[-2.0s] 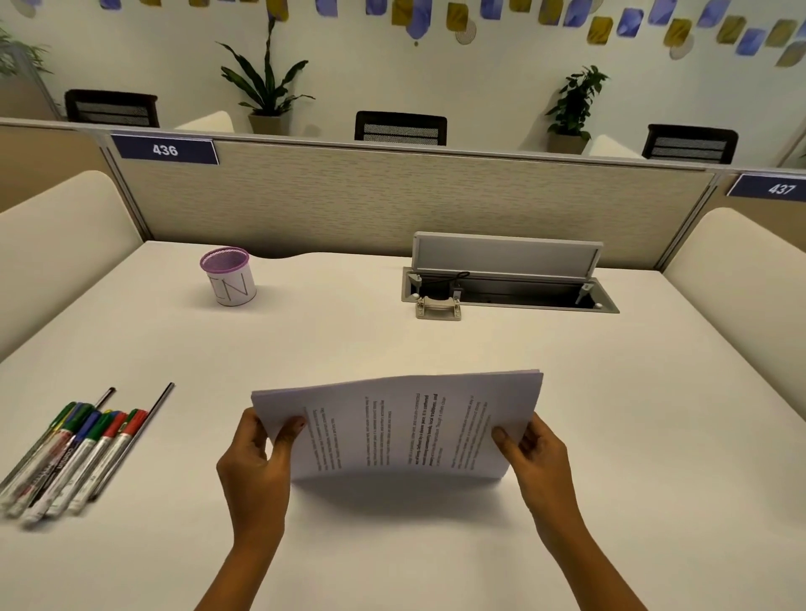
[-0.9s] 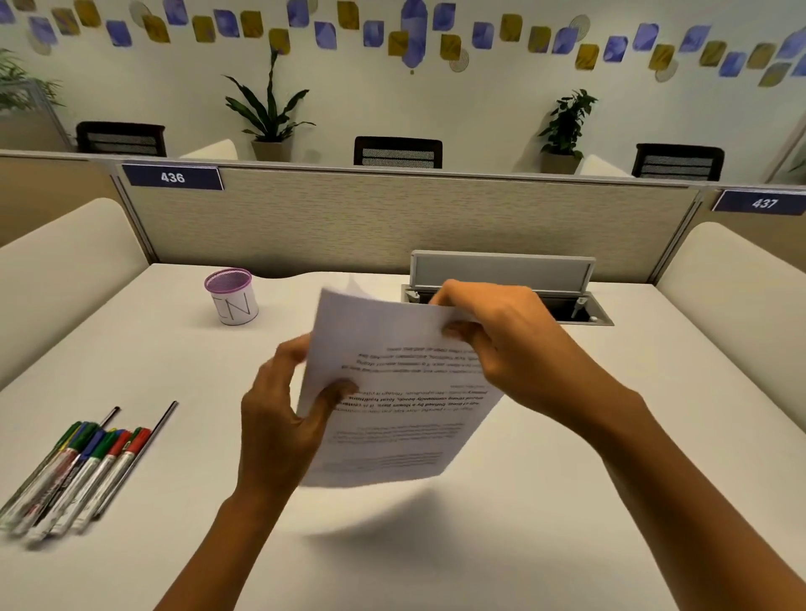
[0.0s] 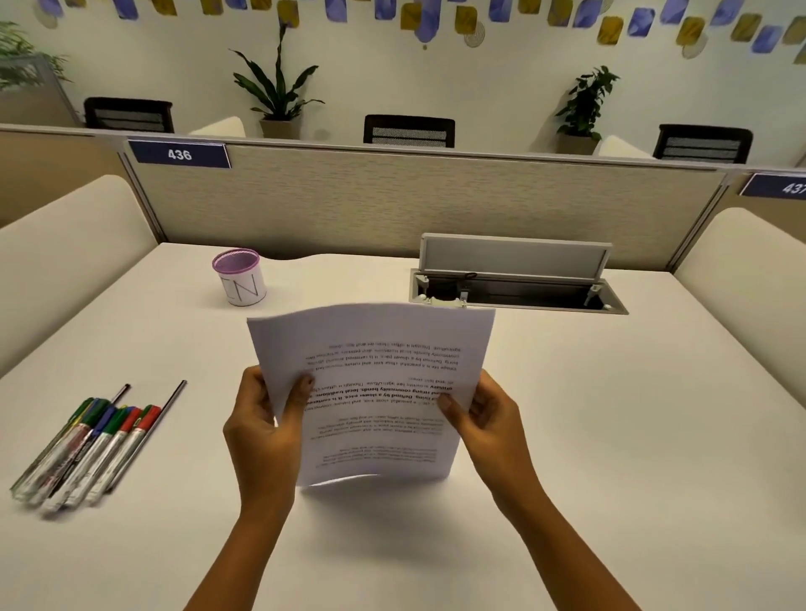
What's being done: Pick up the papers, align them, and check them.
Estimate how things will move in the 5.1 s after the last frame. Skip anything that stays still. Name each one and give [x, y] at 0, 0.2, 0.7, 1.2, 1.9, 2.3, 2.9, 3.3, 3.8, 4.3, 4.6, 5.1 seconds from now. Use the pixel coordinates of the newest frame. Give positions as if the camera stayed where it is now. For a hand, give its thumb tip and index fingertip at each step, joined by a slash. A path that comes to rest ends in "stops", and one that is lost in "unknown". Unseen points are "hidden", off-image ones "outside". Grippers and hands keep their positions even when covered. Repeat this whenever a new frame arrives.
stack of printed papers: [375, 393] [371, 396] [372, 400] [356, 390] [349, 413] [369, 406] [374, 426] [374, 423] [381, 385] [371, 392] [369, 385] [403, 390]
left hand: [304, 377]/[290, 377] [297, 395]/[284, 394] [299, 414]/[290, 412] [274, 375]/[186, 352] [238, 401]/[225, 405] [251, 405]/[245, 403] [270, 430]/[260, 421] [273, 440]/[261, 429] [299, 391]/[238, 339] [299, 377]/[296, 371] [287, 377]/[287, 372] [327, 391]/[321, 384]
right hand: [438, 398]/[441, 372] [436, 412]/[436, 386] [438, 423]/[439, 398] [440, 391]/[436, 386] [476, 365]/[500, 342] [485, 399]/[487, 383] [477, 430]/[484, 405] [475, 435]/[478, 413] [473, 340]/[467, 339] [431, 316]/[440, 278] [451, 364]/[478, 316] [474, 409]/[471, 403]

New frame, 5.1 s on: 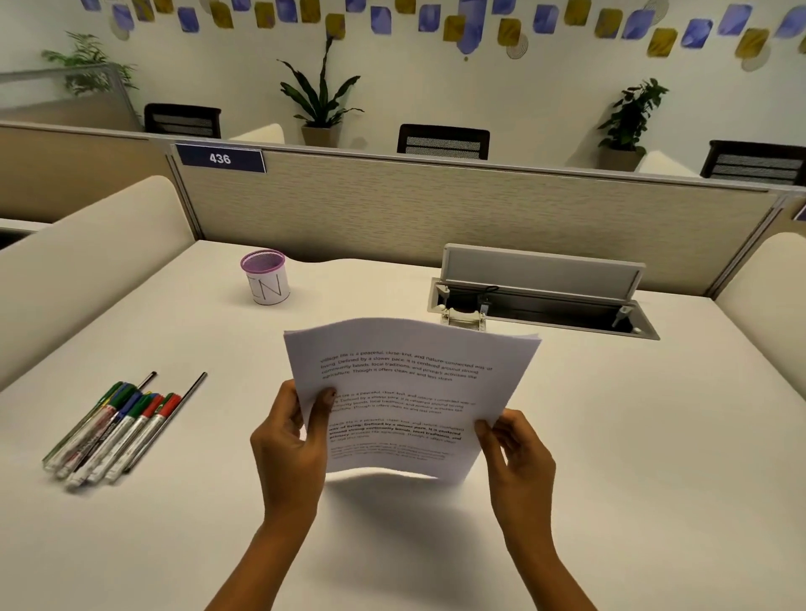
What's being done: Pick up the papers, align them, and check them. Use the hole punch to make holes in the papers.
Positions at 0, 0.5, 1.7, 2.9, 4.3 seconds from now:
stack of printed papers: [405, 401] [420, 397] [548, 389] [507, 434] [479, 433]
grey metal hole punch: [463, 319] hidden [472, 313] [419, 407] [418, 411]
left hand: [328, 396]/[324, 389] [332, 388]/[338, 382] [467, 304]/[462, 317] [412, 397]/[409, 404] [415, 397]/[412, 406]
right hand: [478, 426]/[475, 421] [493, 417]/[487, 414] [598, 399]/[594, 394] [560, 437]/[557, 429] [535, 437]/[532, 430]

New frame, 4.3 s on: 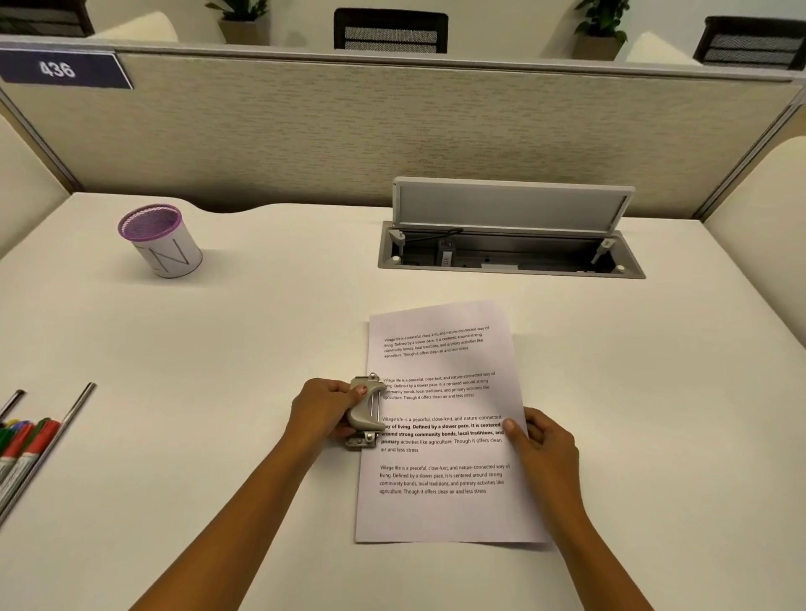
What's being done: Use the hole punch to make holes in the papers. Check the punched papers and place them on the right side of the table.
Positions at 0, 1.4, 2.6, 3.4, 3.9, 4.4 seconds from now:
stack of printed papers: [443, 422] [443, 424] [443, 424] [494, 410] [524, 395] [521, 427]
grey metal hole punch: [365, 412] [359, 408] [357, 416] [357, 498] stops
left hand: [364, 388]/[361, 400] [347, 397]/[334, 397] [353, 397]/[346, 399] [367, 378]/[373, 356] [411, 396]/[419, 393] [403, 450]/[406, 443]
right hand: [508, 422]/[505, 413] [506, 420]/[504, 411] [506, 420]/[504, 410] [574, 422]/[571, 413] [609, 446]/[605, 450] [604, 478]/[606, 479]

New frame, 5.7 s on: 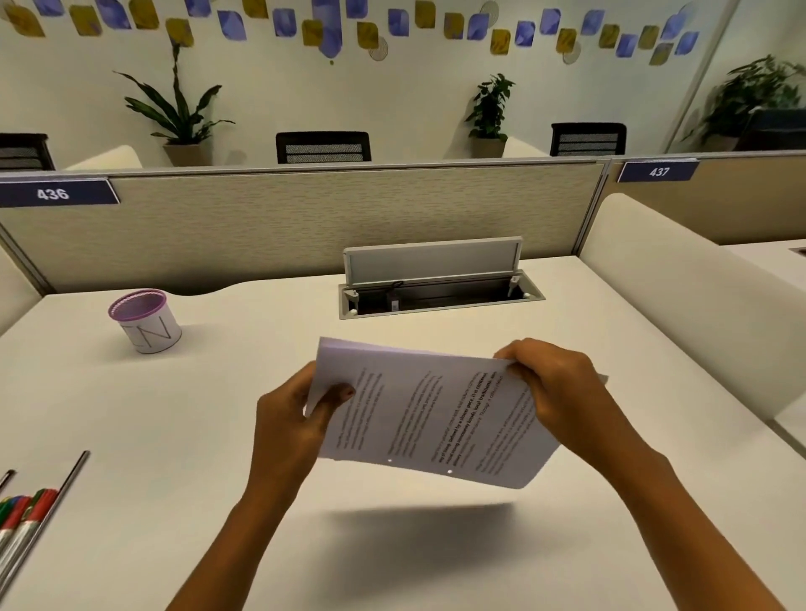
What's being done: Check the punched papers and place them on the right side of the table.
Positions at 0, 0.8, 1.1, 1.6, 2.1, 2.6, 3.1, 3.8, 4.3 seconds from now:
stack of printed papers: [435, 413] [433, 419] [429, 439] [428, 436] [434, 426] [541, 360] [602, 358] [581, 359] [579, 354]
left hand: [348, 387]/[343, 363] [328, 422]/[327, 415] [324, 453]/[321, 435] [323, 456]/[317, 436] [328, 437]/[332, 433] [376, 390]/[390, 371] [456, 438]/[436, 400] [455, 442]/[437, 405] [453, 444]/[438, 406]
right hand: [497, 384]/[498, 374] [540, 409]/[540, 388] [525, 434]/[526, 416] [524, 437]/[526, 419] [538, 429]/[532, 422] [606, 430]/[604, 417] [625, 416]/[628, 413] [607, 388]/[621, 392] [590, 389]/[634, 415]

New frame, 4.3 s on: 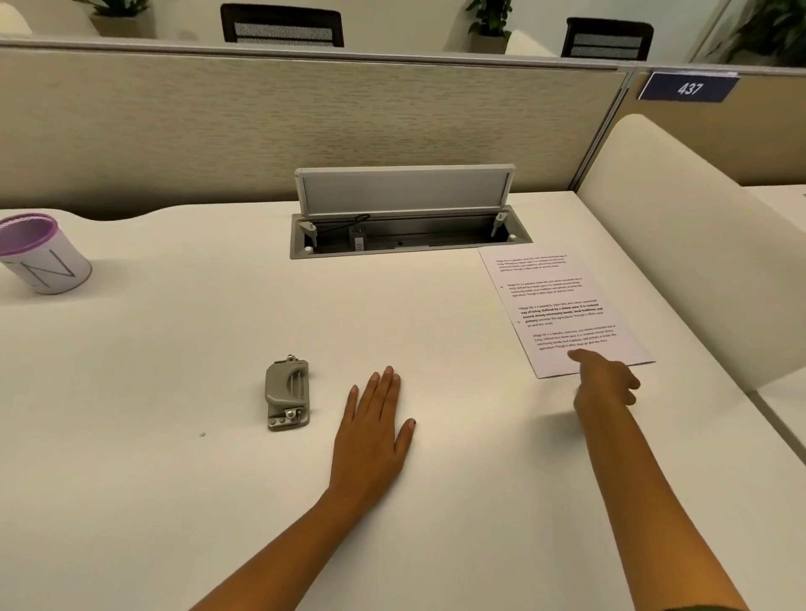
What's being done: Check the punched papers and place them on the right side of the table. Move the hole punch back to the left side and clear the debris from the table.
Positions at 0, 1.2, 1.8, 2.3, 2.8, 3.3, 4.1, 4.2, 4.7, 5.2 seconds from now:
grey metal hole punch: [287, 393] [282, 392] [217, 393] [174, 413] [169, 414] stops
left hand: [408, 417]/[394, 372] [274, 380]/[276, 389] [205, 384]/[206, 392] [155, 402]/[157, 411] [129, 401]/[127, 411] [107, 452]/[97, 418] stops
right hand: [569, 355]/[612, 384] [394, 409]/[417, 367] [396, 408]/[417, 367] [394, 407]/[417, 368] [357, 406]/[357, 382] [211, 426]/[212, 422] [208, 418]/[206, 417] [209, 419]/[208, 419] [227, 425]/[219, 431] [299, 369]/[295, 372]

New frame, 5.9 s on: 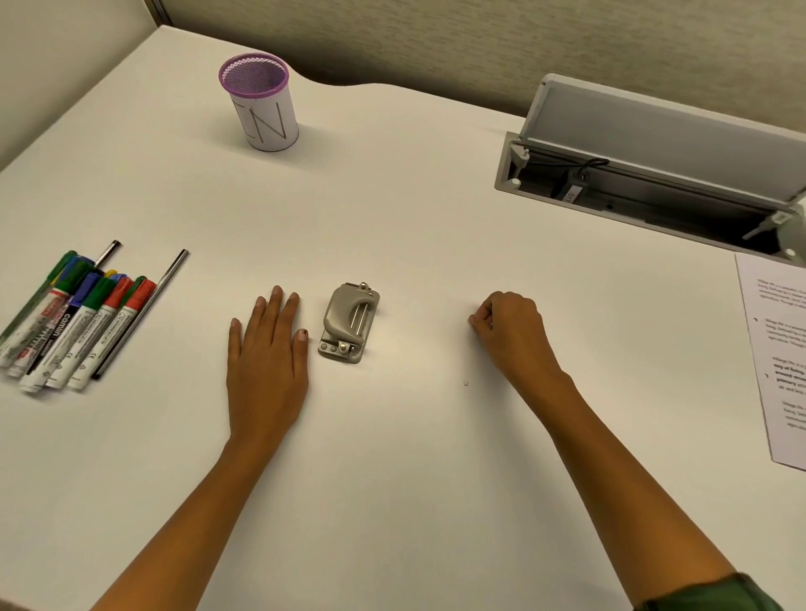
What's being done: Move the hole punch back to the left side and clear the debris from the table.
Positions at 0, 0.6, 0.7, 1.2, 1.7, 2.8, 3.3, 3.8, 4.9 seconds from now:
tiny paper scrap: [472, 321] [479, 328] [481, 330] [487, 336] [487, 336] [487, 333] hidden hidden hidden
right hand: [482, 311]/[488, 322] [496, 331]/[496, 337] [484, 343]/[489, 353] [475, 374]/[478, 380] [480, 384]/[493, 389] [492, 332]/[497, 329] [494, 333]/[497, 341] [516, 344]/[525, 345] [472, 380]/[472, 382]

